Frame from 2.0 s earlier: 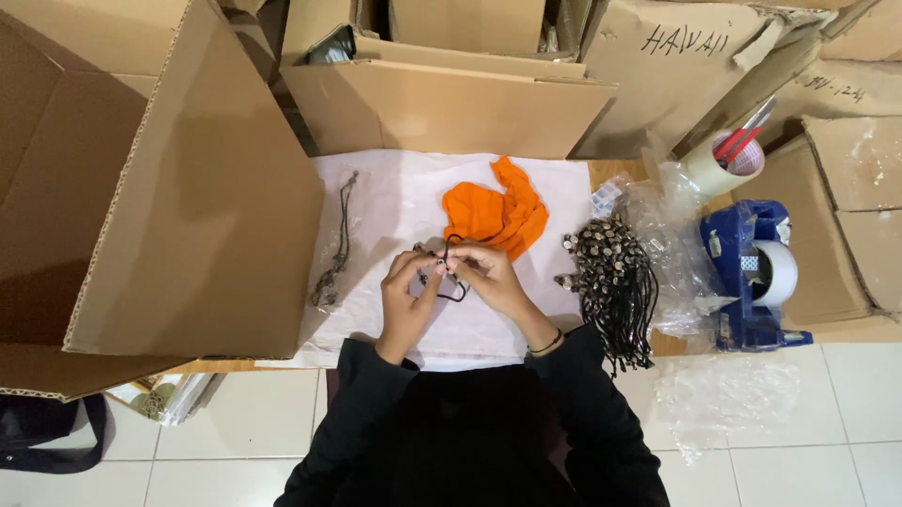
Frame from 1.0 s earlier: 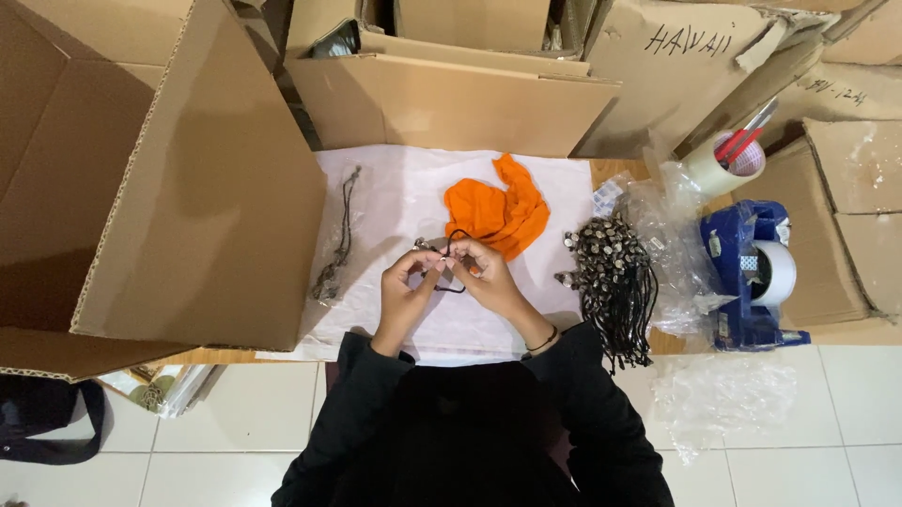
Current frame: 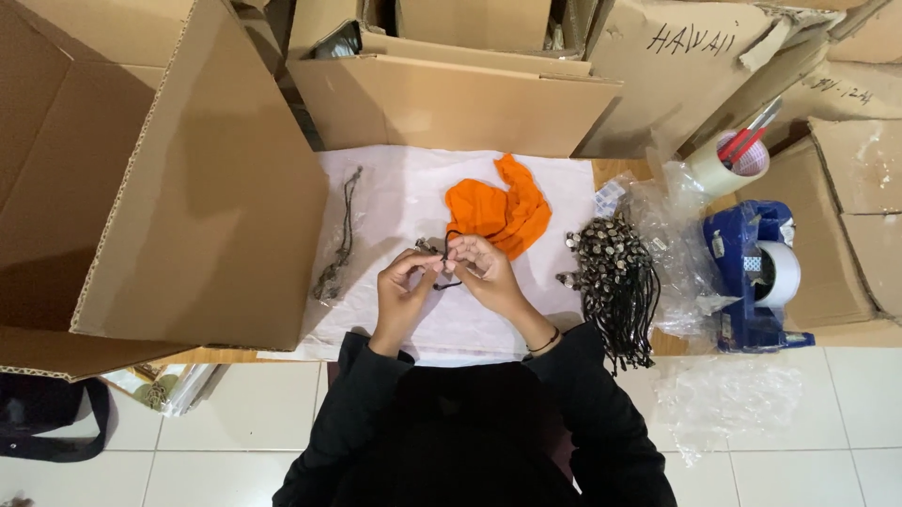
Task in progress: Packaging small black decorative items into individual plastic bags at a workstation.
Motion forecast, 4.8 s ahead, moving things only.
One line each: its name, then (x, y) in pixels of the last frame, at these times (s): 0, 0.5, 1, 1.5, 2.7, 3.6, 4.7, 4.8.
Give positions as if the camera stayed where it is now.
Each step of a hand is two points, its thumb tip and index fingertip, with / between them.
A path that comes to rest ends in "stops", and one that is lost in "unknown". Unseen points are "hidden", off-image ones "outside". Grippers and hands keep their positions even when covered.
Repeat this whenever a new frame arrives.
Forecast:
right hand: (450, 265)/(450, 241) (448, 267)/(446, 254) (447, 259)/(442, 253) (443, 258)/(443, 252) (449, 253)/(448, 250) (442, 261)/(445, 263) (446, 264)/(441, 253) (446, 266)/(443, 256)

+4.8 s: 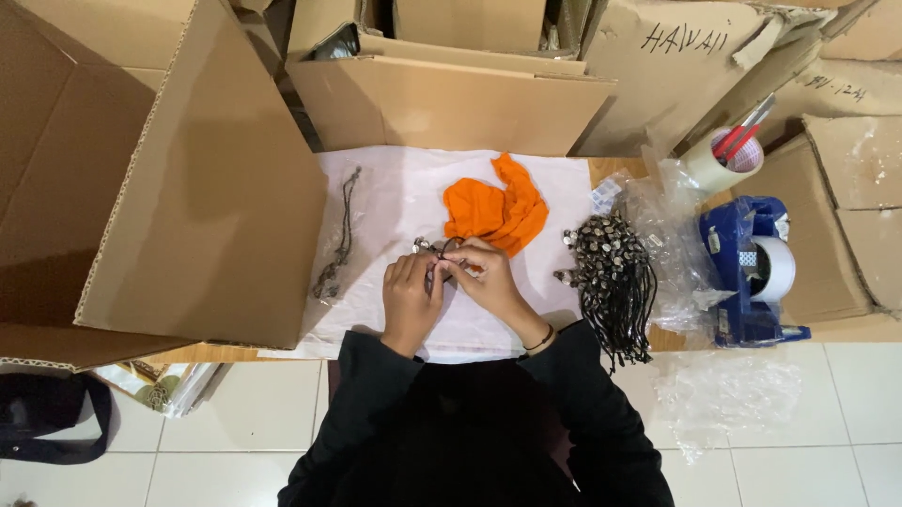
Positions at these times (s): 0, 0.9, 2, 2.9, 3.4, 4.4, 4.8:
black cord bracelet with metal beads: (437, 252) (437, 253) (433, 250) (429, 257) (434, 289) (466, 278) (463, 278)
left hand: (438, 265)/(436, 267) (436, 265)/(436, 266) (440, 267)/(437, 267) (411, 260)/(398, 246) (402, 260)/(386, 250) (488, 187)/(492, 170) (485, 184)/(483, 174)
right hand: (445, 265)/(441, 255) (450, 264)/(444, 255) (443, 262)/(439, 255) (450, 256)/(449, 236) (515, 219)/(509, 213) (535, 185)/(531, 178) (511, 180)/(521, 189)

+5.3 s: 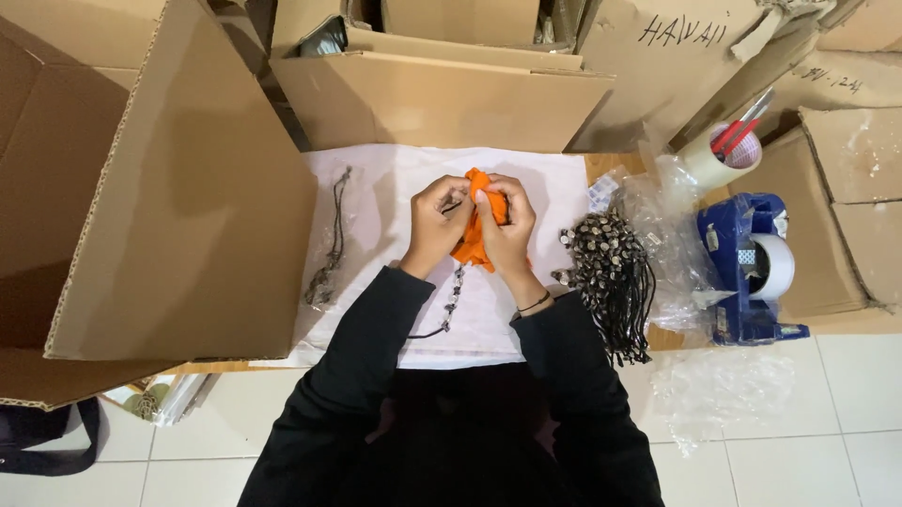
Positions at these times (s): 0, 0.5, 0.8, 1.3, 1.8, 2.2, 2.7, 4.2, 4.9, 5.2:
black cord bracelet with metal beads: (457, 287) (456, 288) (457, 287) (457, 288) (456, 290) (456, 289) (449, 290) (459, 218) (465, 223) (453, 212)
orange cloth: (479, 221) (485, 223) (494, 218) (484, 225) (481, 225) (494, 229) (491, 267) (491, 219) stops
left hand: (472, 195)/(477, 187) (480, 196)/(480, 189) (475, 196)/(472, 188) (481, 200)/(477, 174) (480, 199)/(478, 182) (461, 193)/(466, 181) (444, 173)/(446, 165) (478, 196)/(478, 198) (466, 188)/(461, 192) (475, 192)/(470, 192)
right hand: (481, 191)/(488, 188) (501, 189)/(508, 189) (524, 184)/(530, 179) (490, 190)/(492, 186) (494, 188)/(494, 183) (525, 177)/(521, 177) (458, 280)/(458, 274) (486, 194)/(487, 191) (494, 191)/(504, 183) (484, 191)/(481, 183)

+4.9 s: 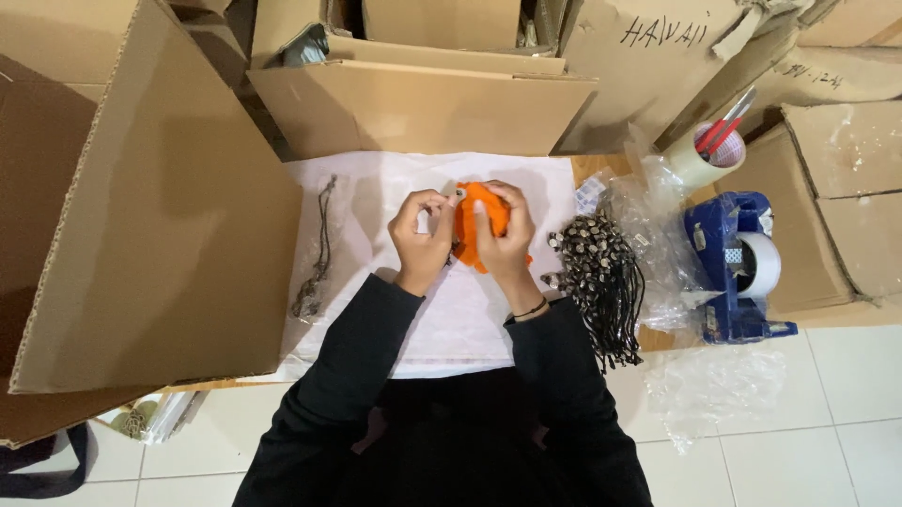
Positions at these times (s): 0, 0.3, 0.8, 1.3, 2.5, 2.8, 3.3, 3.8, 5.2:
black cord bracelet with metal beads: (451, 232) (439, 221) (440, 221) (441, 222) (439, 222) (441, 223) (442, 219) (433, 222) (442, 220)
right hand: (480, 199)/(489, 191) (469, 198)/(466, 191) (485, 192)/(477, 190) (472, 198)/(481, 210) (467, 200)/(466, 194) (500, 185)/(501, 180) (472, 198)/(471, 194) (481, 189)/(489, 175) (477, 195)/(482, 189)

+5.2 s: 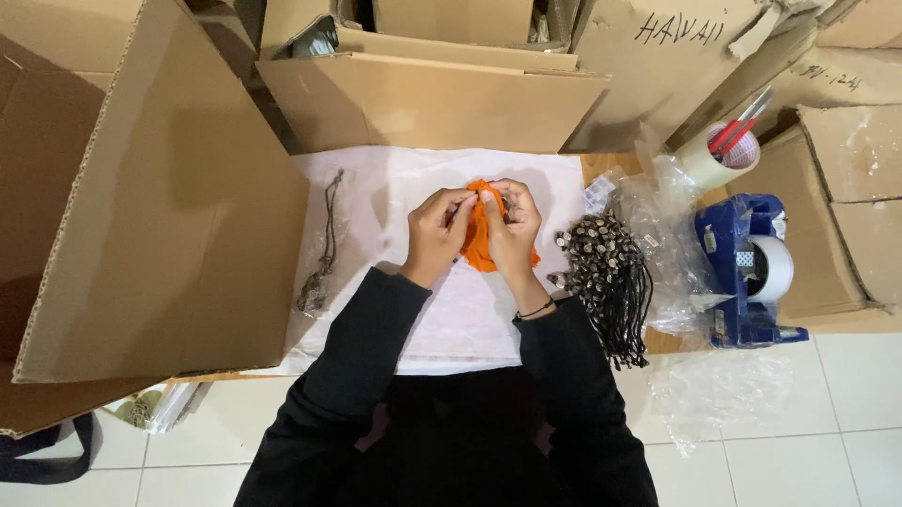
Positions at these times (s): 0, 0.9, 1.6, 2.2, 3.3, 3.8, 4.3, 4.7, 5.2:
right hand: (487, 193)/(492, 187) (480, 194)/(488, 180) (498, 187)/(499, 179) (478, 190)/(486, 182) (487, 188)/(491, 216) (513, 182)/(515, 200) (488, 190)/(496, 194) (476, 195)/(485, 195) (488, 191)/(495, 191)

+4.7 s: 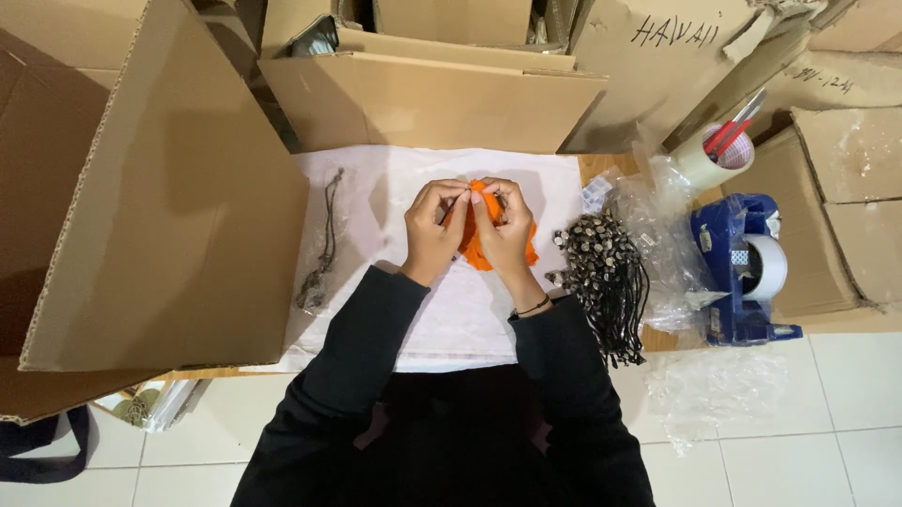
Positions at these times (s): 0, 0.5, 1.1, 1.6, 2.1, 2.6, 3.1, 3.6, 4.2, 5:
right hand: (476, 195)/(485, 195) (487, 191)/(495, 190) (474, 190)/(475, 187) (475, 193)/(489, 178) (484, 191)/(495, 197) (474, 192)/(477, 185) (509, 180)/(513, 177) (481, 188)/(480, 182) (481, 188)/(489, 186) (507, 184)/(518, 183)

